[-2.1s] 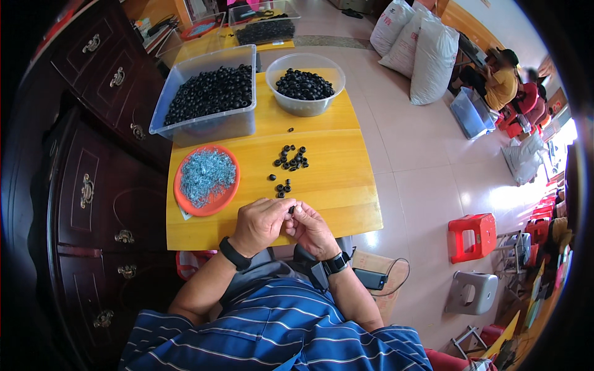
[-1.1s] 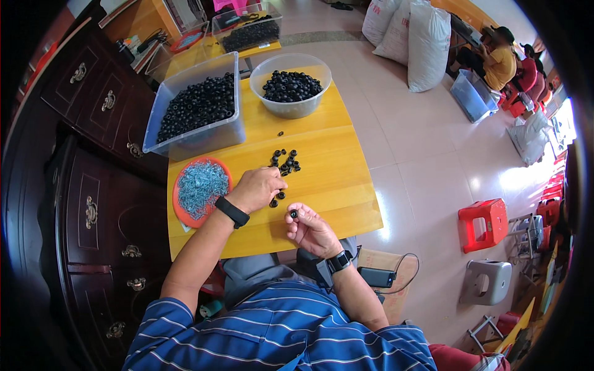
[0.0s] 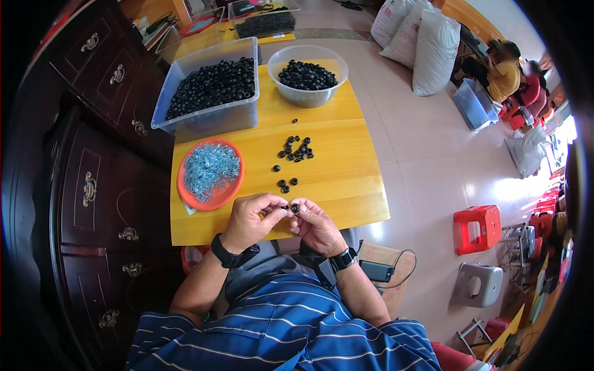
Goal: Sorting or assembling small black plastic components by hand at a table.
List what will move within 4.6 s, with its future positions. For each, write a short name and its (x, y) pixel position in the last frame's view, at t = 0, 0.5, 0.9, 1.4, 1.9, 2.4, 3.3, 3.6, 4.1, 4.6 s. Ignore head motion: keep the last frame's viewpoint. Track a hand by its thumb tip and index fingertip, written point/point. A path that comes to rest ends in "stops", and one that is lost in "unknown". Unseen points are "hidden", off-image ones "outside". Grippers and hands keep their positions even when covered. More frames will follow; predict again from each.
black plastic ring: (295, 208) (294, 208) (292, 211) (292, 212) (294, 210) (293, 212) (290, 225) (288, 225) stops
small black plastic insert: (285, 207) (286, 209) (287, 210) (288, 210) (290, 212) (291, 214) (289, 225) (287, 225) stops
left hand: (284, 211)/(285, 204) (284, 213)/(284, 206) (284, 212)/(282, 206) (285, 213)/(284, 207) (287, 215)/(286, 208) (286, 216)/(286, 210) (289, 233)/(291, 221) (289, 232)/(288, 222) (283, 230)/(285, 222) (281, 231)/(284, 223)
right hand: (304, 204)/(294, 203) (303, 210)/(296, 205) (300, 211)/(297, 205) (298, 214)/(294, 205) (299, 211)/(294, 201) (299, 211)/(296, 204) (297, 220)/(300, 218) (294, 222)/(297, 219) (290, 224)/(294, 219) (291, 225)/(292, 221)

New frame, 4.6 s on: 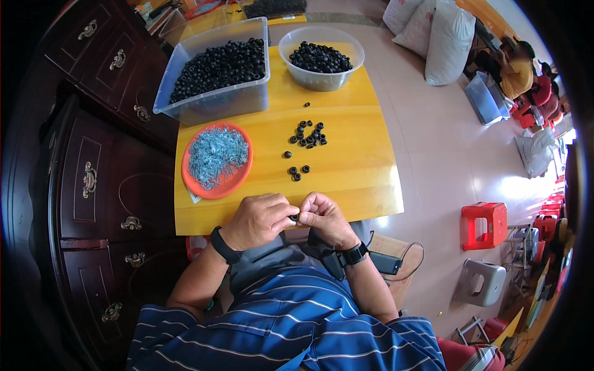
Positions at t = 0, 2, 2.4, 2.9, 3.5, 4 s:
left hand: (291, 222)/(294, 213) (238, 205)/(236, 201) (230, 177)/(227, 176) (234, 174)/(236, 173) (245, 183)/(242, 181) (289, 196)/(294, 185)
right hand: (302, 215)/(303, 211) (339, 72)/(340, 65) (328, 167)/(325, 164) (328, 176)/(326, 172) (309, 185)/(306, 183) (294, 191)/(289, 197)

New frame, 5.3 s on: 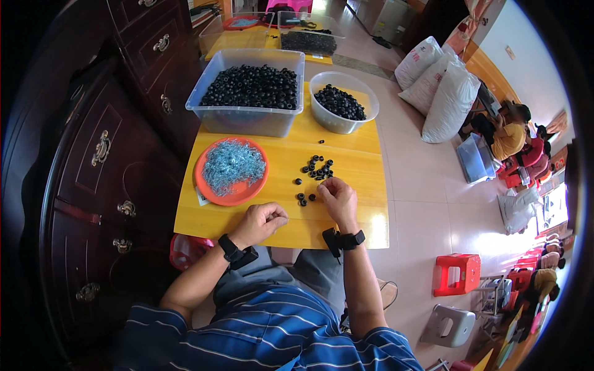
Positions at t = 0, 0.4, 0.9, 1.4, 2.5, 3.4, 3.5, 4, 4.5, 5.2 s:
right hand: (321, 186)/(323, 188) (326, 191)/(324, 186) (435, 347)/(426, 354) (468, 339)/(455, 367) (288, 224)/(287, 230) (287, 226)/(289, 225) (298, 217)/(300, 219) (311, 190)/(313, 189) (337, 174)/(338, 173) (331, 183)/(336, 178)

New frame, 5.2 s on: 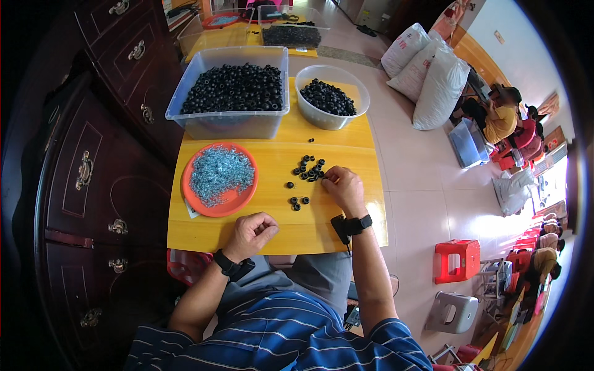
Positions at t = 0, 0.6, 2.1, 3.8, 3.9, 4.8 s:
black plastic ring: hidden (323, 173) (313, 218) (322, 213) stops
right hand: (325, 182)/(329, 176) (320, 178)/(324, 170) (320, 219)/(317, 215) (331, 212)/(323, 207) (330, 214)/(323, 208) (330, 214)/(320, 204)

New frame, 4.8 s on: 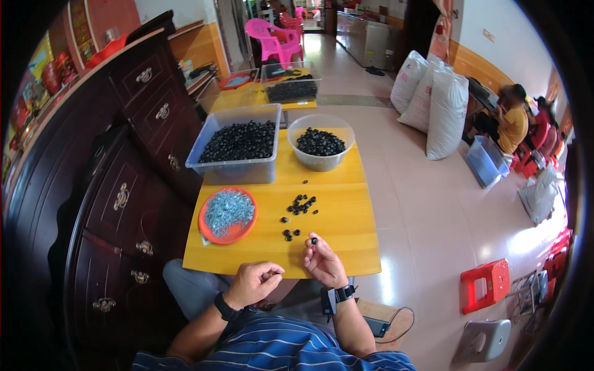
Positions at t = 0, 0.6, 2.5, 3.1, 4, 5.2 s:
black plastic ring: (314, 241) (317, 235) (299, 253) (282, 261) (281, 264) (278, 267)
small black plastic insert: (277, 273) hidden hidden (271, 259) (277, 264) (274, 266)
left hand: (277, 277)/(279, 272) (287, 308)/(285, 304) (284, 264)/(284, 258) (270, 262)/(270, 256) (274, 266)/(276, 259) (273, 270)/(272, 262)
right hand: (320, 242)/(311, 235) (323, 237)/(316, 230) (303, 254)/(297, 249) (290, 260)/(282, 256) (285, 265)/(281, 259) (285, 265)/(281, 261)

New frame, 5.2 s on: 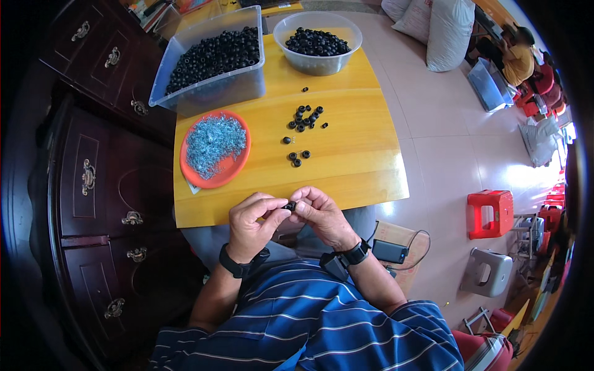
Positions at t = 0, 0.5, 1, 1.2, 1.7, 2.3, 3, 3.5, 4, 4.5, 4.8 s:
black plastic ring: (291, 206) (294, 200) (291, 204) (292, 204) (290, 203) (290, 210) (290, 223) (289, 225) (288, 221) (286, 227) (287, 230)
small black plastic insert: (287, 207) (286, 205) (286, 206) (288, 206) (285, 206) (285, 212) (289, 223) (288, 226) (287, 221) (285, 227) (286, 230)
left hand: (286, 212)/(284, 202) (286, 210)/(284, 200) (287, 209)/(284, 201) (289, 211)/(285, 203) (286, 211)/(282, 202) (287, 219)/(282, 209) (290, 234)/(289, 219) (293, 235)/(286, 222) (294, 234)/(289, 219) (290, 236)/(282, 224) (292, 238)/(283, 227)
right hand: (299, 202)/(294, 197) (300, 199)/(291, 191) (301, 199)/(293, 196) (303, 198)/(294, 196) (299, 200)/(290, 196) (297, 206)/(290, 202) (294, 216)/(298, 215) (296, 219)/(298, 215) (297, 213)/(297, 212) (295, 218)/(294, 215) (294, 225)/(296, 220)

